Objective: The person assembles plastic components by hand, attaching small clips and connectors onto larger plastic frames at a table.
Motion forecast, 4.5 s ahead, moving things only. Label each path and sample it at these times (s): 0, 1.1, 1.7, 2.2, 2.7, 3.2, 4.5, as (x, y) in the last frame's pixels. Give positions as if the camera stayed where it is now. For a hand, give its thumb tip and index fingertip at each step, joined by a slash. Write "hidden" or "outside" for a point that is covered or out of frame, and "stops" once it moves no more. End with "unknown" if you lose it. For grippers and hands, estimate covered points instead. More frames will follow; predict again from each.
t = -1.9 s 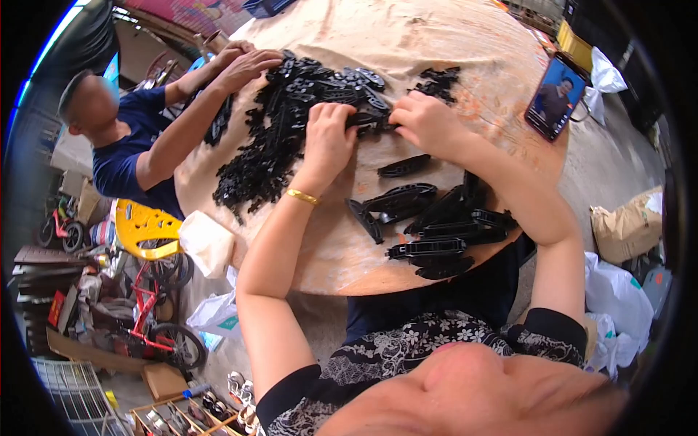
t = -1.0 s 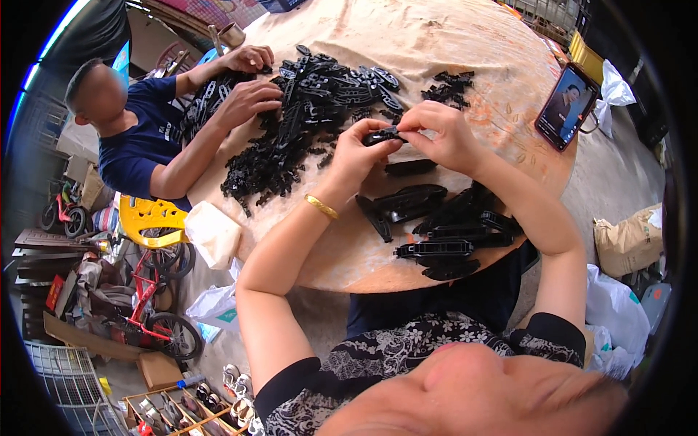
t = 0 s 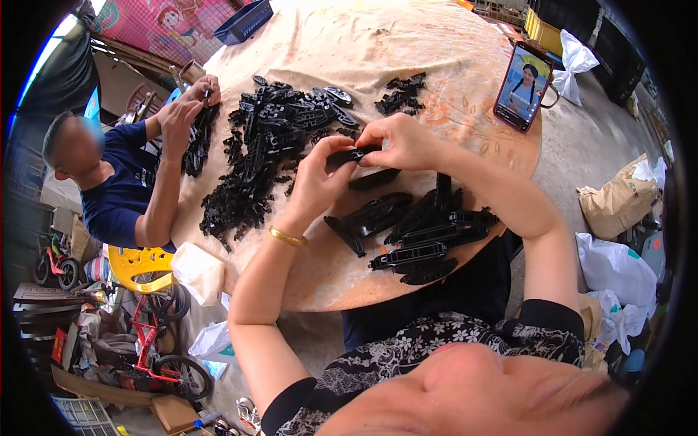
black oblong plastic frame: (352, 155) (376, 181) (376, 181) (376, 181) (376, 181) (376, 181) hidden
black oblong plastic frame: hidden (280, 141) (336, 154) (353, 165) (348, 156) (350, 158) (385, 180)
small black plastic clip: hidden (373, 135) (376, 137) (375, 135) (373, 125) (353, 152) hidden
left hand: (354, 163)/(349, 146) (286, 154)/(288, 144) (334, 154)/(327, 131) (355, 165)/(353, 155) (352, 162)/(345, 148) (361, 165)/(354, 149) (376, 179)/(381, 167)
right hand: (367, 161)/(364, 147) (380, 143)/(382, 135) (380, 144)/(374, 128) (382, 140)/(378, 130) (378, 132)/(379, 122) (368, 152)/(364, 146) (380, 134)/(382, 125)

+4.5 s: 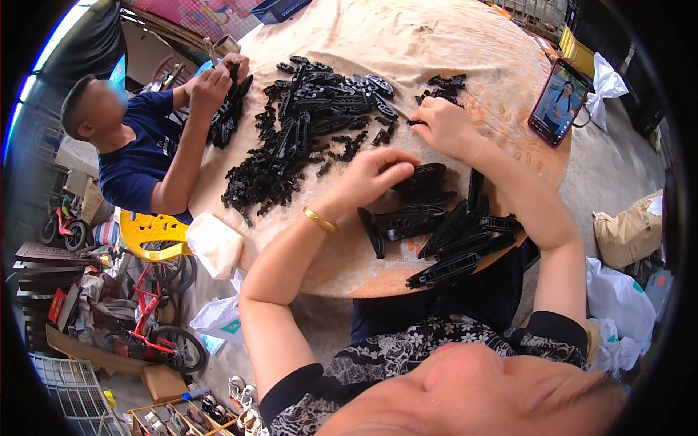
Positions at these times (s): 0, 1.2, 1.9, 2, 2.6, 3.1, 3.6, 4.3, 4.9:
black oblong plastic frame: hidden (388, 136) (379, 155) (381, 160) (391, 145) (410, 158) (410, 158) (438, 164) (438, 164)
left hand: (410, 171)/(414, 160) (387, 145)/(386, 128) (377, 134)/(394, 139) (380, 136)/(393, 149) (392, 160)/(391, 133) (405, 169)/(409, 146) (412, 169)/(409, 149) (403, 151)/(411, 149) (396, 146)/(394, 129)
right hand: (415, 128)/(418, 120) (405, 129)/(400, 123) (406, 146)/(397, 144) (409, 150)/(399, 149) (406, 155)/(397, 129) (413, 115)/(400, 103) (401, 110)/(398, 103) (441, 102)/(440, 97) (405, 119)/(401, 100)

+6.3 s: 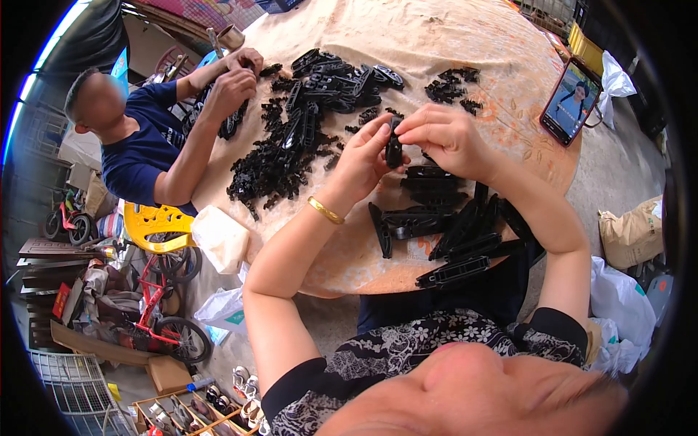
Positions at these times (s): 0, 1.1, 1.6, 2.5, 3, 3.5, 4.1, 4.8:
black oblong plastic frame: (394, 145) (428, 183) (432, 171) stops
black oblong plastic frame: hidden hidden (362, 77) (392, 123) (405, 122) (404, 124) hidden hidden
small black plastic clip: hidden hidden (443, 97) (411, 113) (411, 116) hidden hidden hidden
left hand: (382, 125)/(396, 118) (424, 187)/(434, 159) (366, 87)/(358, 76) (391, 121)/(392, 104) (399, 126)/(400, 109) (408, 129)/(400, 108) (434, 159)/(441, 133) (380, 95)/(385, 77)
right hand: (415, 139)/(408, 139) (446, 88)/(447, 82) (449, 99)/(449, 93) (423, 120)/(423, 113) (423, 124)/(424, 117) (418, 134)/(413, 122) (439, 116)/(442, 108) (432, 107)/(434, 101)

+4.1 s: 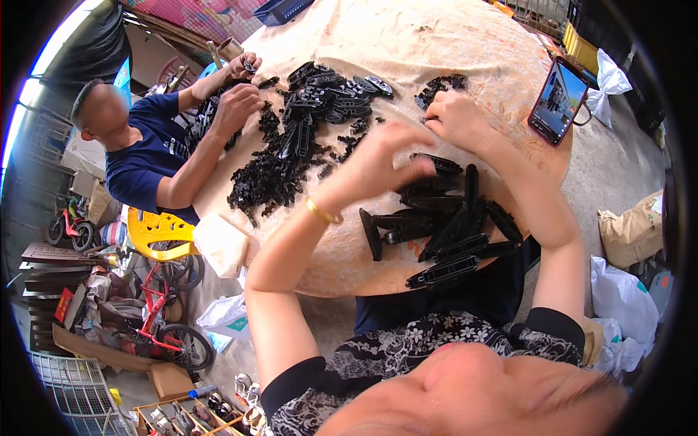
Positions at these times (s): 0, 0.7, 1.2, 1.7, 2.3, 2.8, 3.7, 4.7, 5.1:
black oblong plastic frame: hidden (372, 96) (391, 136) (391, 138) (412, 163) (402, 176) (402, 176) (402, 176) hidden
black oblong plastic frame: hidden hidden hidden hidden hidden (325, 109) (394, 135) (389, 136) (415, 176)
small black plastic clip: hidden (408, 107) (397, 129) hidden hidden hidden hidden hidden hidden
left hand: (424, 165)/(430, 140) (372, 104)/(376, 87) (388, 139)/(391, 122) (395, 147)/(389, 118) (415, 174)/(417, 131) (333, 128)/(338, 114) (382, 134)/(386, 125) (391, 141)/(381, 123) (393, 141)/(392, 120)
right hand: (430, 124)/(433, 116) (421, 114)/(423, 109) (410, 133)/(408, 127) (410, 138)/(403, 123) (422, 118)/(419, 102) (433, 116)/(435, 108) (411, 132)/(402, 122) (406, 145)/(399, 133) (460, 103)/(458, 92)

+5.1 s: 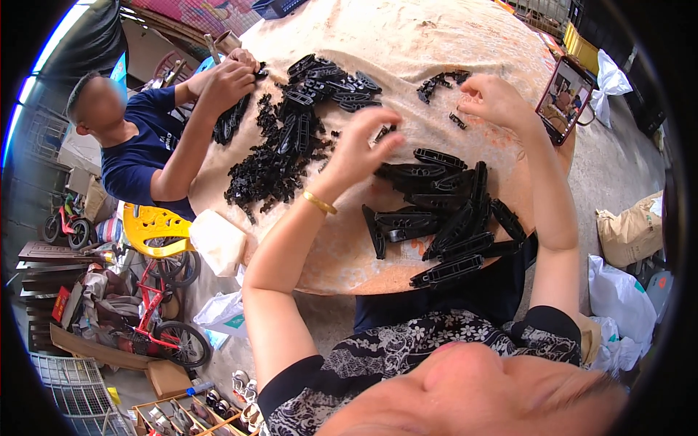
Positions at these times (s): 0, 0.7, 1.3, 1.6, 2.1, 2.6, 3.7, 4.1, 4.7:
black oblong plastic frame: hidden (358, 107) (386, 132) (389, 134) (390, 129) (389, 154) (417, 176) (417, 176) hidden
black oblong plastic frame: hidden hidden (348, 104) (348, 104) (348, 104) (348, 104) (348, 104) (357, 115) (399, 131)
small black plastic clip: hidden (417, 115) (408, 124) (403, 130) (401, 114) hidden hidden hidden hidden
small black plastic clip: hidden hidden hidden hidden hidden hidden hidden (432, 98) (397, 113)
left hand: (395, 137)/(394, 115) (365, 123)/(355, 97) (396, 141)/(393, 122) (403, 144)/(401, 124) (381, 118)/(393, 117) (388, 129)/(402, 138) (387, 126)/(388, 111) (352, 122)/(356, 104) (393, 135)/(390, 121)
right hand: (462, 100)/(460, 89) (423, 121)/(419, 103) (412, 132)/(414, 120) (410, 133)/(411, 126) (419, 122)/(415, 116) (421, 147)/(408, 142) (442, 82)/(447, 63) (436, 101)/(431, 94) (415, 117)/(413, 110)

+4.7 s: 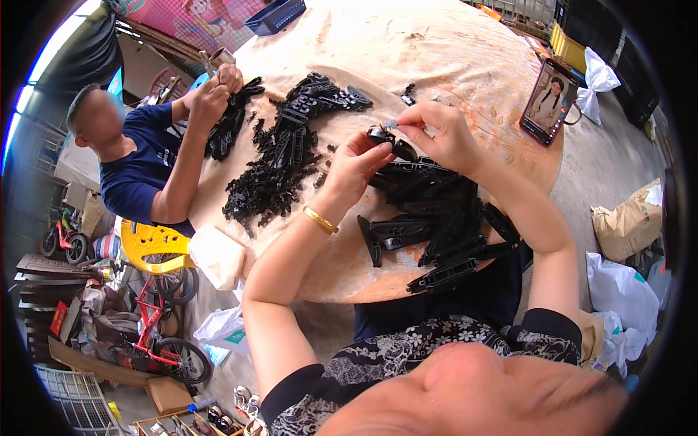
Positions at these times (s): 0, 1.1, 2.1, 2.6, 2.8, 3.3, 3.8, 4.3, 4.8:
black oblong plastic frame: (392, 142) (399, 163) hidden hidden hidden hidden hidden hidden hidden
black oblong plastic frame: hidden hidden (354, 118) (392, 129) (395, 130) (383, 128) (383, 149) (386, 140) (437, 160)
small black plastic clip: hidden hidden (406, 132) (403, 120) (402, 120) (399, 119) hidden hidden hidden
left hand: (386, 146)/(383, 133) (409, 180)/(406, 139) (352, 124)/(360, 108) (388, 137)/(386, 120) (392, 138)/(391, 122) (371, 121)/(379, 109) (383, 129)/(393, 136) (390, 150)/(392, 126) (380, 135)/(375, 118)
right hand: (407, 127)/(405, 121) (404, 129)/(401, 118) (416, 133)/(415, 129) (410, 125)/(403, 113) (408, 126)/(405, 114) (408, 123)/(406, 115) (406, 146)/(404, 135) (401, 146)/(398, 126) (426, 116)/(428, 104)

